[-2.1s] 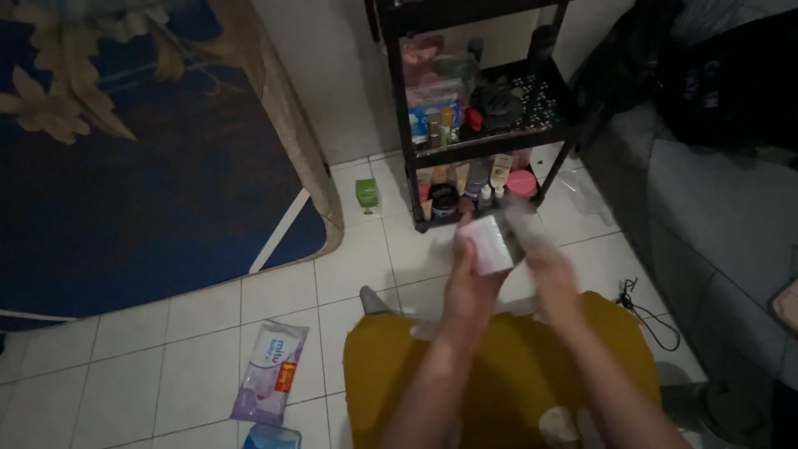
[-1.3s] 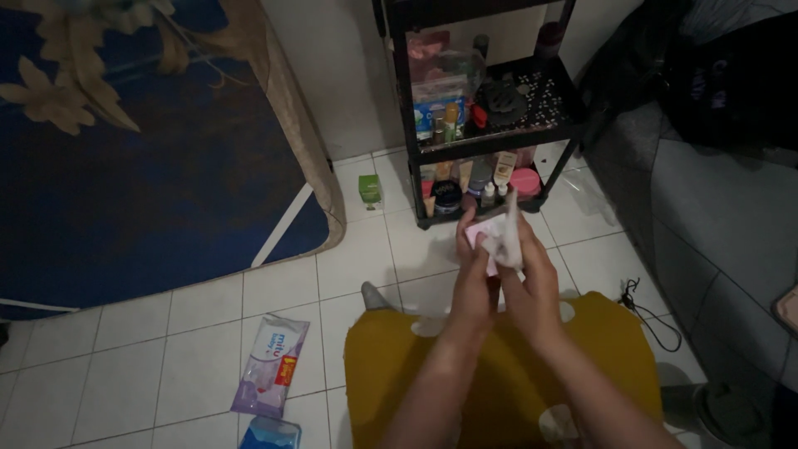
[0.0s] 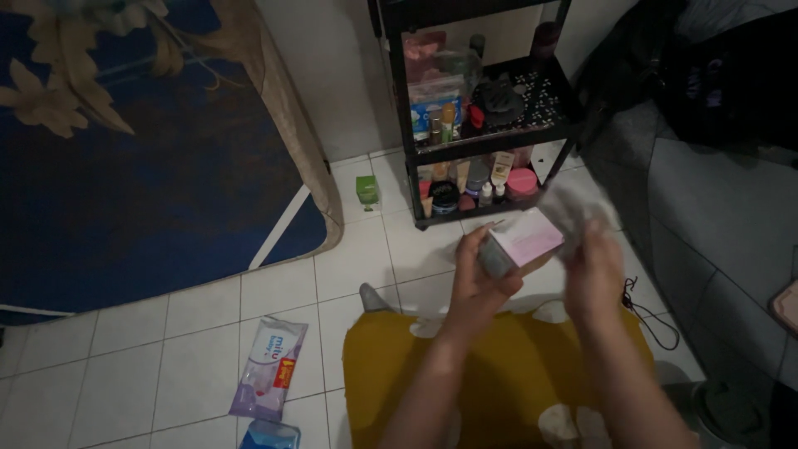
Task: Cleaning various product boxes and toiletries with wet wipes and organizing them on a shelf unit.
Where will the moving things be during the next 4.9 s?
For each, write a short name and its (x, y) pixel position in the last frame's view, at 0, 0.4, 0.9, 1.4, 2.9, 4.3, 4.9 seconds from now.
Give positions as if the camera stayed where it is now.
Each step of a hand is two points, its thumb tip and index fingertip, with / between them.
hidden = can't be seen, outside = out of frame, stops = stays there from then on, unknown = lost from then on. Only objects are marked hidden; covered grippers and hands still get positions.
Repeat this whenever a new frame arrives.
white and silver product box: (520, 242) (520, 254) (510, 250) (516, 249) (515, 248) (445, 248) (415, 249)
white wet wipe: (575, 212) (556, 230) (539, 232) (587, 226) (565, 227) (465, 251) (441, 251)
left hand: (518, 281)/(494, 230) (532, 285)/(521, 237) (512, 284)/(516, 240) (522, 292)/(487, 238) (523, 270)/(495, 226) (442, 253)/(428, 230) (411, 266)/(408, 244)
right hand: (592, 227)/(571, 229) (535, 263)/(545, 227) (515, 265)/(524, 239) (610, 223)/(589, 217) (538, 251)/(543, 240) (463, 248)/(451, 252) (435, 265)/(432, 262)

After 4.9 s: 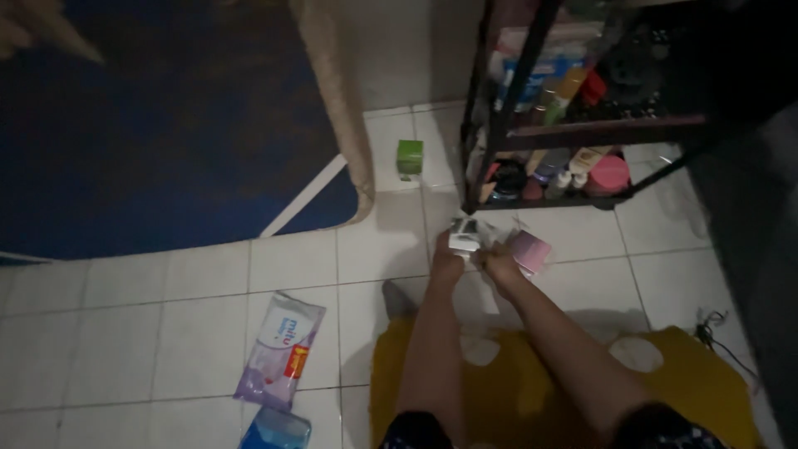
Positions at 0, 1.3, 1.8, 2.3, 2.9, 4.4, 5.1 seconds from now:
white and silver product box: (464, 237) (482, 248) stops
pink product box: (529, 252) (553, 276) (575, 278) (598, 282) (609, 291) (610, 352) (605, 326)
white wet wipe: (490, 239) (573, 263) (608, 281) (575, 332) (619, 334) (690, 323) (680, 330)
left hand: (455, 255)/(454, 227) (554, 282)/(539, 256) (560, 280)/(553, 253) (591, 317)/(563, 252) (621, 326)/(626, 294) (556, 312)/(636, 314) (555, 293)/(592, 283)
right hand: (481, 255)/(478, 251) (566, 290)/(583, 255) (591, 340)/(602, 292) (589, 371)/(583, 317) (627, 370)/(621, 333) (722, 283)/(705, 308) (672, 294)/(642, 299)

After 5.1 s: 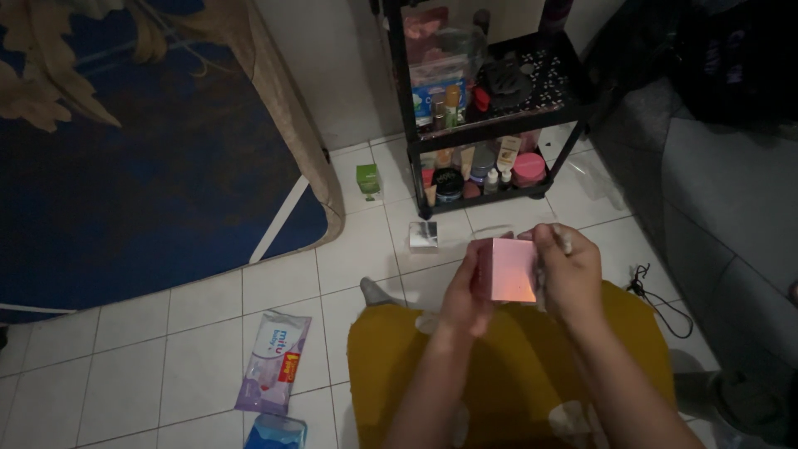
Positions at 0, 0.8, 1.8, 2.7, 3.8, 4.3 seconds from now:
pink product box: (509, 269) (502, 269) (447, 245) (537, 273) (471, 253) (454, 250)
white wet wipe: (551, 256) (551, 264) (607, 234) (649, 289) (454, 268) (459, 295)
left hand: (468, 251)/(496, 240) (466, 251)/(497, 229) (414, 249)/(454, 228) (503, 257)/(532, 260) (438, 257)/(461, 251) (422, 255)/(462, 243)
right hand: (539, 230)/(524, 240) (555, 232)/(547, 234) (588, 233)/(585, 233) (644, 277)/(687, 259) (475, 293)/(457, 275) (475, 299)/(460, 289)

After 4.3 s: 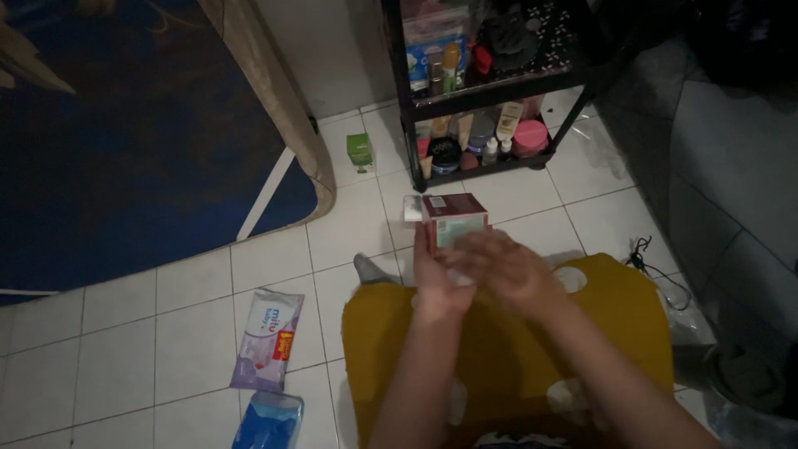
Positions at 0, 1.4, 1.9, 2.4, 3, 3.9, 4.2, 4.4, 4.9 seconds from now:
pink product box: (454, 221) (462, 239) (425, 201) (413, 203) (427, 194) stops
white wet wipe: (459, 268) (509, 268) (449, 232) (435, 233) (491, 228) outside outside outside (597, 100)
pink false eyelash case: hidden hidden hidden hidden hidden outside outside outside (491, 99)
left hand: (419, 226)/(462, 214) (490, 260)/(450, 223) (436, 219)/(410, 193) (425, 221)/(404, 201) (479, 229)/(473, 226) outside outside outside (445, 127)/(438, 104)
right hand: (476, 272)/(461, 262) (515, 238)/(504, 233) (444, 209)/(441, 217) (435, 229)/(432, 204) (500, 216)/(496, 215) outside outside outside (615, 74)/(611, 49)

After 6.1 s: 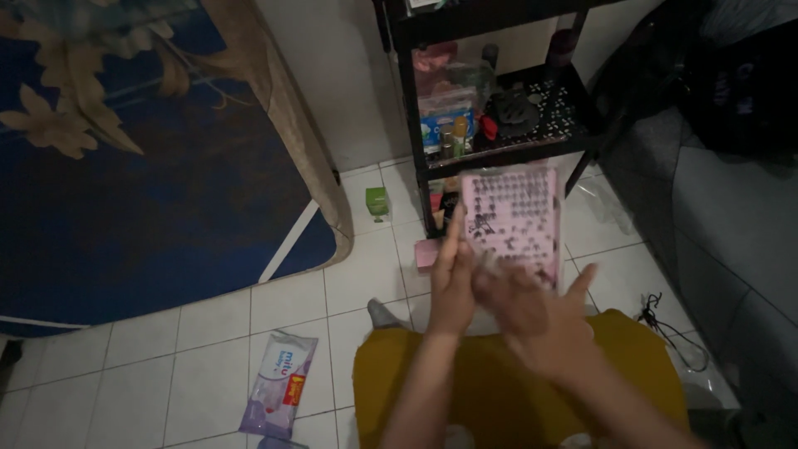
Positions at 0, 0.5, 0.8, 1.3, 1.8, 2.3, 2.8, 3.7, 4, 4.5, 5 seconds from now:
white wet wipe: (499, 271) (511, 282) (524, 275) (530, 246) (536, 201) (506, 223) (553, 214) (537, 193) (503, 247) (532, 196) (511, 202)
pink false eyelash case: (511, 228) (498, 216) (507, 221) (480, 219) (519, 240) (519, 231) (523, 235) (506, 238) (473, 224) (496, 236) (498, 236)
left hand: (463, 244)/(459, 206) (454, 237)/(450, 204) (463, 236)/(459, 201) (450, 250)/(436, 217) (490, 269)/(480, 233) (482, 270)/(471, 233) (502, 277)/(497, 239) (478, 260)/(472, 223) (443, 256)/(430, 223) (470, 256)/(465, 222) (460, 252)/(458, 220)
right hand: (505, 322)/(486, 279) (532, 318)/(499, 294) (518, 315)/(495, 278) (532, 301)/(533, 259) (520, 223)/(528, 178) (500, 265)/(501, 220) (533, 248)/(550, 211) (534, 237)/(535, 203) (510, 291)/(496, 255) (516, 240)/(523, 195) (521, 250)/(506, 206)

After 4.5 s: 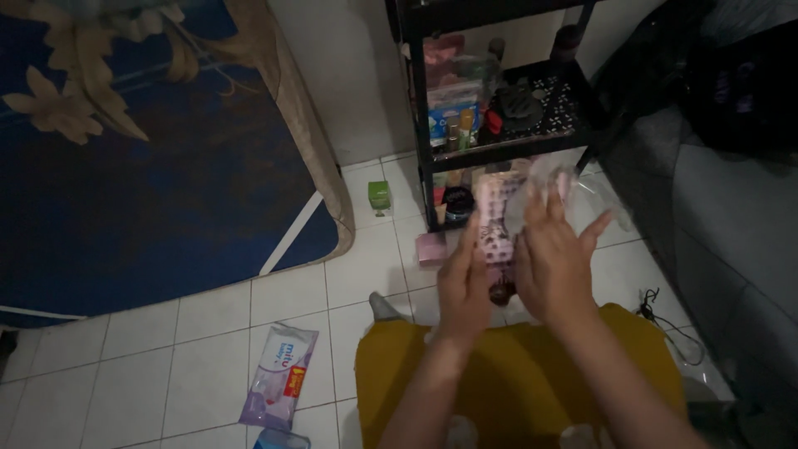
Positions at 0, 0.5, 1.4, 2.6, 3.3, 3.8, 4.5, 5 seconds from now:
white wet wipe: (539, 191) (517, 197) (487, 275) (513, 228) (528, 216) (510, 226) (506, 220) (539, 277)
pink false eyelash case: (503, 229) (504, 230) (481, 216) (495, 262) (505, 276) (523, 280) (500, 273) (480, 254)
left hand: (477, 250)/(471, 216) (466, 246)/(464, 214) (441, 239)/(437, 210) (445, 262)/(506, 231) (458, 261)/(520, 244) (473, 261)/(542, 262) (508, 270)/(517, 238) (417, 233)/(476, 206)
right hand: (522, 234)/(530, 189) (527, 244)/(512, 201) (512, 316)/(491, 283) (521, 257)/(520, 208) (519, 260)/(529, 205) (502, 280)/(508, 218) (483, 287)/(498, 225) (514, 333)/(511, 287)

